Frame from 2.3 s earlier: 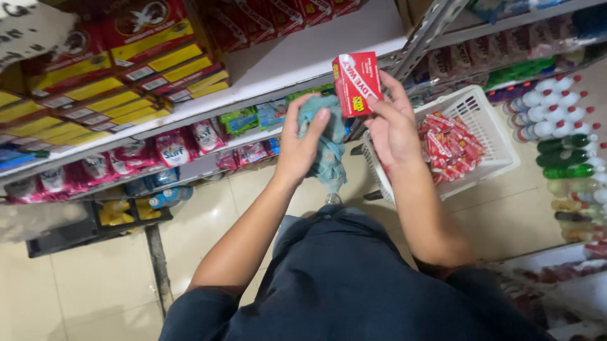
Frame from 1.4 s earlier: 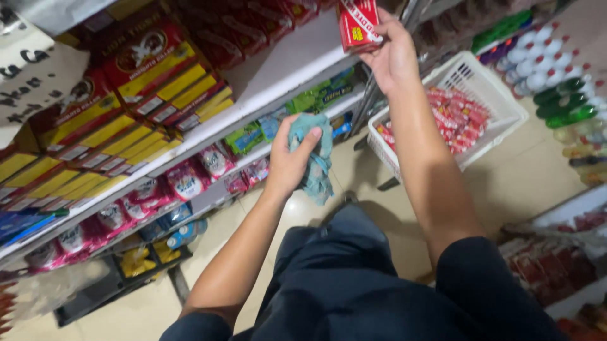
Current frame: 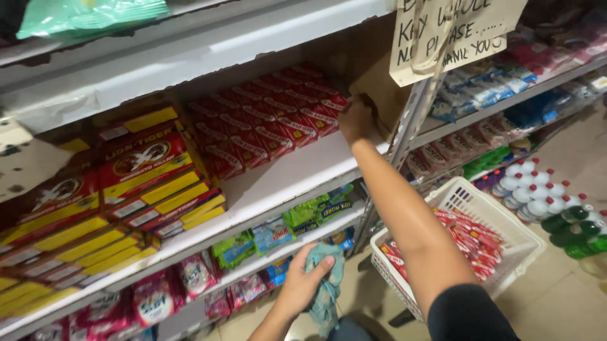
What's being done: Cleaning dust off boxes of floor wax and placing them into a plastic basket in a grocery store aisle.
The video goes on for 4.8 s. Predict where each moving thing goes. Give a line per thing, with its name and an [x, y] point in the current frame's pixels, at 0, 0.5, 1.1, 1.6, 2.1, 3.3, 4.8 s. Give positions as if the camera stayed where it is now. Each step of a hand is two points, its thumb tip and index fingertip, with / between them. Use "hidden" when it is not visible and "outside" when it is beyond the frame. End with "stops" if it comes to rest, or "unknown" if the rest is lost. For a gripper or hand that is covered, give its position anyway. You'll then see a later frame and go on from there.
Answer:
teal cleaning cloth: [325, 282] [320, 289] [431, 317] [455, 285] [449, 289] [331, 279] [386, 237]
red floor wax box: [337, 107] [362, 125] stops
red floor wax box: hidden hidden hidden hidden [481, 272] [366, 228] [360, 190]
left hand: [330, 261]/[328, 250] [331, 269]/[318, 251] [448, 304]/[436, 286] [471, 272]/[458, 264] [463, 275]/[452, 268] [319, 262]/[325, 259] [378, 258]/[383, 223]
right hand: [347, 111]/[347, 103] [342, 221]/[346, 214] [433, 304]/[432, 302] [496, 267]/[491, 271] [478, 259]/[482, 262] [379, 228]/[355, 215] [376, 168]/[343, 172]

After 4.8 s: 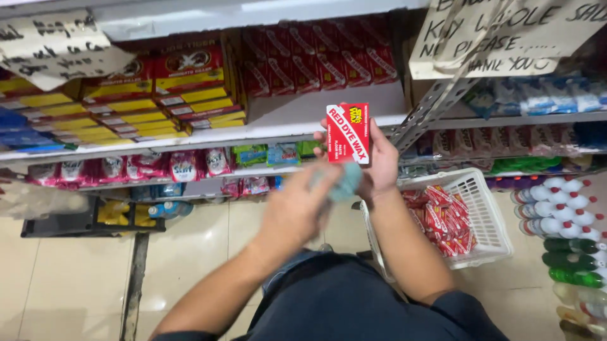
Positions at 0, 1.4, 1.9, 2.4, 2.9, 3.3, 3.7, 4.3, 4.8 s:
teal cleaning cloth: [343, 181] [342, 191] [340, 119] [330, 176] [352, 173] [324, 137] [357, 165] [366, 200] [282, 140]
red floor wax box: [348, 134] [341, 137] [337, 153] [332, 122] [339, 118] [349, 130] [348, 120] [358, 121] [349, 129]
left hand: [330, 196]/[343, 167] [342, 210]/[346, 176] [328, 142]/[340, 101] [321, 197]/[334, 158] [339, 197]/[352, 160] [326, 151]/[333, 114] [351, 180]/[364, 157] [358, 208]/[371, 184] [289, 146]/[291, 105]
right hand: [372, 117]/[340, 110] [364, 120]/[327, 125] [354, 132]/[333, 121] [346, 125]/[334, 119] [350, 116]/[322, 101] [370, 108]/[348, 101] [377, 102]/[343, 99] [391, 97]/[352, 92] [370, 113]/[341, 100]

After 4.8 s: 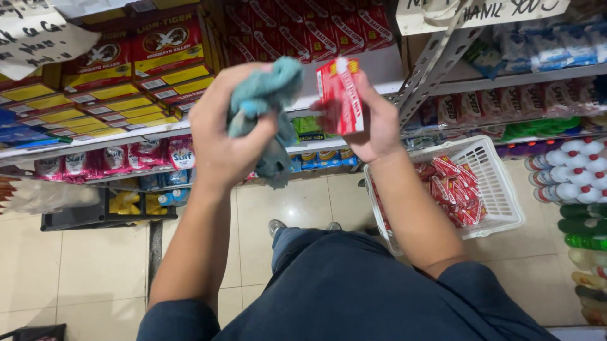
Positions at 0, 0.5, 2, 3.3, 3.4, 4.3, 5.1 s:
teal cleaning cloth: [264, 109] [339, 166] [323, 114] [340, 135] [328, 101] [345, 73] [305, 81]
red floor wax box: [340, 96] [342, 99] [331, 82] [328, 93] [321, 72] [347, 115] [334, 106]
left hand: [273, 115]/[268, 68] [337, 172]/[345, 148] [309, 133]/[322, 87] [322, 150]/[335, 126] [322, 123]/[329, 89] [336, 95]/[357, 63] [300, 108]/[309, 55]
right hand: [361, 76]/[330, 65] [358, 80]/[347, 61] [330, 135]/[327, 66] [340, 69]/[312, 89] [343, 73]/[321, 80] [371, 81]/[347, 72] [353, 78]/[327, 77]

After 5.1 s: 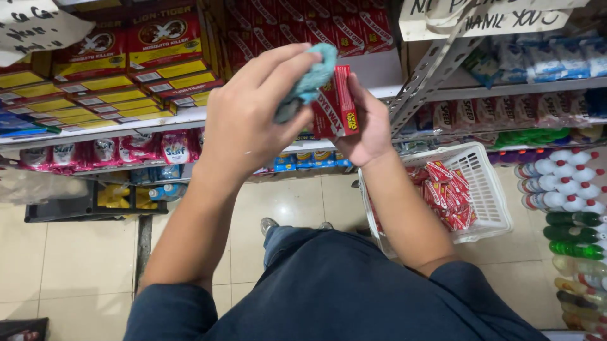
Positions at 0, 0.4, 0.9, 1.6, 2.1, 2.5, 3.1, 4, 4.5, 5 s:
teal cleaning cloth: [310, 78] [342, 96] [337, 187] [275, 153] [218, 151] [239, 165] [273, 138] [276, 139] [273, 138] [278, 164]
red floor wax box: [336, 104] [338, 104] [340, 104] [328, 112] [283, 114] [282, 131] [284, 88] [268, 86] [257, 90] [261, 80]
left hand: [303, 105]/[315, 52] [333, 121]/[350, 87] [330, 194]/[344, 173] [278, 156]/[285, 131] [225, 141]/[231, 112] [247, 162]/[244, 112] [278, 129]/[252, 98] [273, 123]/[251, 106] [269, 120]/[246, 104] [279, 152]/[270, 138]
right hand: [356, 77]/[330, 76] [351, 98]/[328, 93] [362, 76]/[325, 79] [340, 96]/[318, 88] [293, 117]/[298, 92] [302, 131]/[290, 94] [294, 81]/[303, 72] [279, 77]/[289, 62] [267, 105]/[269, 85] [269, 111]/[276, 86]

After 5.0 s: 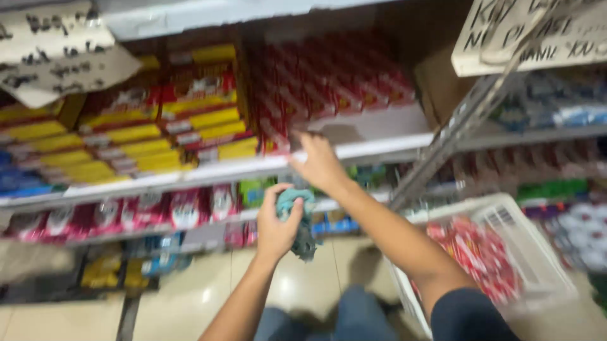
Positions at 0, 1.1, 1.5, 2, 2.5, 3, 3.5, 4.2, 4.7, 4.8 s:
teal cleaning cloth: [299, 216] [288, 186] [280, 182] [281, 182] [300, 183] [383, 219] [391, 280] [377, 296] [374, 301] [376, 304]
red floor wax box: hidden hidden hidden hidden hidden hidden [476, 231] [479, 227] [505, 234] [531, 228]
left hand: [301, 203]/[291, 187] [302, 161]/[281, 149] [287, 151]/[265, 133] [289, 150]/[273, 141] [312, 155]/[297, 144] [402, 206]/[395, 188] [413, 274]/[406, 267] [397, 287]/[388, 283] [399, 288]/[387, 283] [404, 289]/[384, 282]
right hand: [289, 159]/[296, 135] [391, 262]/[386, 266] [412, 248]/[405, 251] [420, 253]/[415, 257] [431, 258]/[425, 261] [434, 284]/[433, 282] [425, 298]/[429, 303] [438, 243]/[440, 243] [456, 251]/[462, 252] [473, 252]/[486, 254]

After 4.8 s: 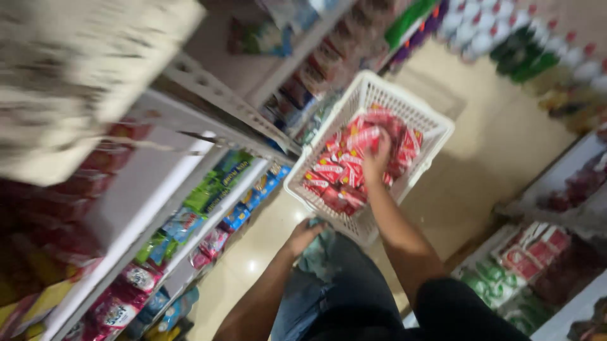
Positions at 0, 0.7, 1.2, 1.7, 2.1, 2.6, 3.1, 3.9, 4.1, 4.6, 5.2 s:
teal cleaning cloth: [319, 251] outside outside outside outside outside outside outside outside outside outside
red floor wax box: [364, 138] outside outside outside outside outside outside outside outside outside outside
left hand: [329, 225]/[318, 220] [177, 335]/[190, 291] outside outside outside outside outside outside outside outside outside
right hand: [365, 144]/[380, 128] [212, 240]/[196, 247] outside/[88, 336] outside outside [76, 324]/[52, 322] [148, 281]/[129, 274] [55, 331]/[54, 295] [54, 338]/[59, 286] [89, 296]/[72, 298] [90, 285]/[74, 293]

